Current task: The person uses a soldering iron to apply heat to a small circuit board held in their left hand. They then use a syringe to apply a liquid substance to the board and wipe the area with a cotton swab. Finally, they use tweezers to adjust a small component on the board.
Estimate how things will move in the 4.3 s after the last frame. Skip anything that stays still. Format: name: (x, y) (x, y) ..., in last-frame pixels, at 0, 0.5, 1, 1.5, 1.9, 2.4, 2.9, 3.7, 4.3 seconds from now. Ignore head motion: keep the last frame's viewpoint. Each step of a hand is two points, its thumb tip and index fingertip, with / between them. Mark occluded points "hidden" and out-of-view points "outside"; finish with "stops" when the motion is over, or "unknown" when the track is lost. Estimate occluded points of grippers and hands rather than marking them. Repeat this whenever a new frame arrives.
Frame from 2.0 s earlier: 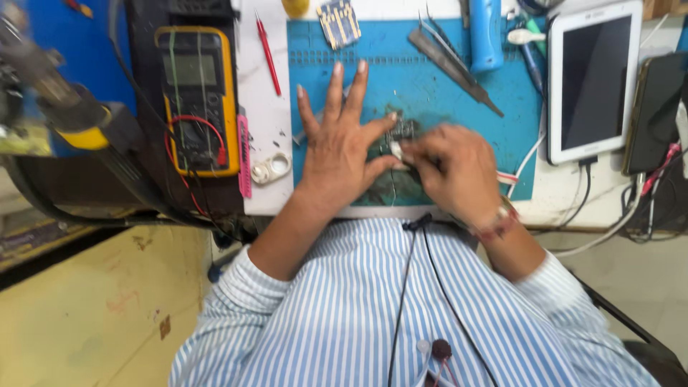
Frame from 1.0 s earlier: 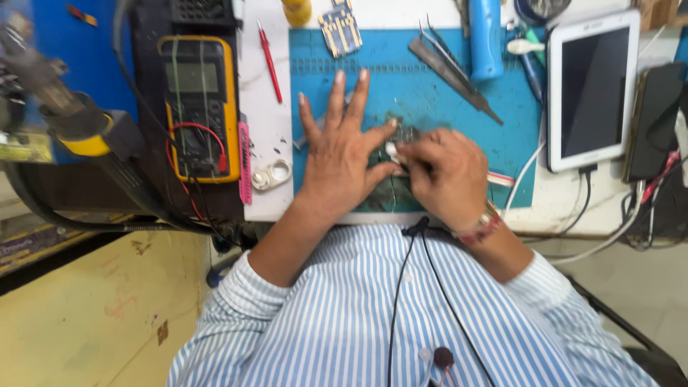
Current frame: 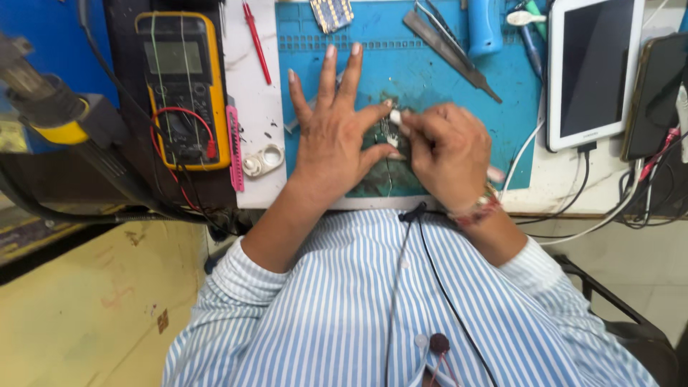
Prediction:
red and white toothbrush: (448, 146) (451, 163) (480, 180) (476, 171) (518, 144) (496, 124) stops
metal tweezers: (443, 29) (443, 29) (443, 29) (443, 29) (443, 29) (445, 59) (468, 135) (447, 165) (437, 169)
left hand: (398, 159)/(390, 116) (398, 163)/(390, 116) (402, 168)/(383, 106) (392, 162)/(380, 108) (389, 160)/(377, 106) (387, 156)/(376, 106) (395, 158)/(383, 110) (397, 162)/(383, 112) (397, 162)/(385, 133)
right hand: (410, 134)/(409, 127) (407, 145)/(404, 139) (440, 145)/(444, 135) (433, 141)/(438, 132) (461, 104)/(463, 92) (450, 67)/(451, 59) (449, 131)/(459, 126) (430, 156)/(438, 141) (420, 161)/(425, 151)

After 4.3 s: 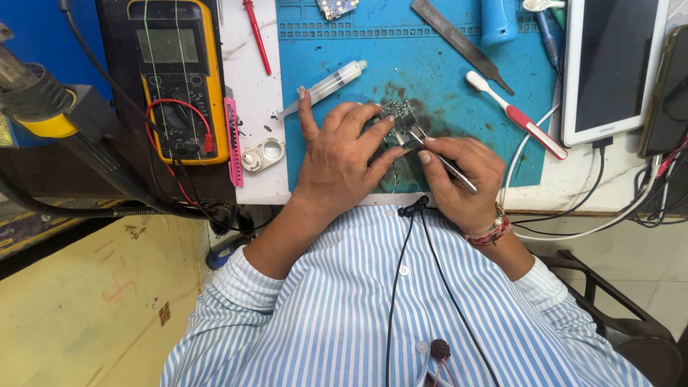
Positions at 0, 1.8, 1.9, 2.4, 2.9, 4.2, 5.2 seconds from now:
right hand: (425, 152)/(431, 140) (416, 159)/(416, 148) (415, 159)/(416, 149) (417, 158)/(418, 149) (430, 155)/(434, 144) (421, 156)/(424, 146) (417, 155)/(422, 143)

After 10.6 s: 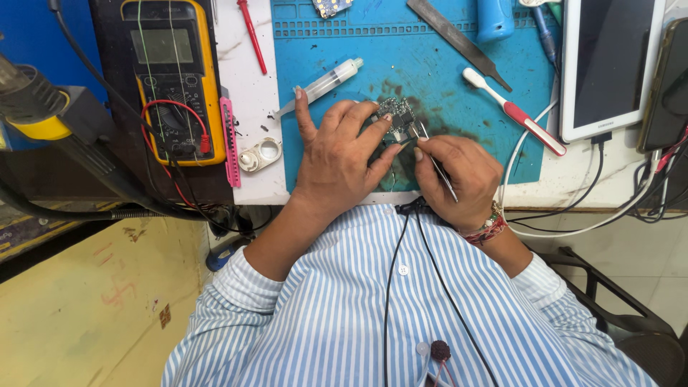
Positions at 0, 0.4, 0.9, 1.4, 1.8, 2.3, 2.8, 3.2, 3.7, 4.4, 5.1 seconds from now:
metal tweezers: (434, 162) (433, 163) (440, 159) (436, 161) (444, 156) (452, 152) (432, 159) (427, 160) stops
left hand: (398, 148)/(385, 120) (399, 148)/(386, 120) (398, 148)/(387, 120) (398, 148)/(385, 121) (398, 148)/(385, 120) (405, 161)/(392, 112) (401, 159)/(391, 103) (399, 152)/(393, 101) stops
right hand: (421, 152)/(424, 142) (421, 152)/(424, 141) (428, 145)/(431, 138) (424, 147)/(427, 141) (430, 143)/(433, 136) (436, 140)/(442, 130) (418, 154)/(421, 140) (411, 155)/(415, 139) (410, 154)/(412, 136) (409, 150)/(411, 131) (407, 149)/(410, 131)

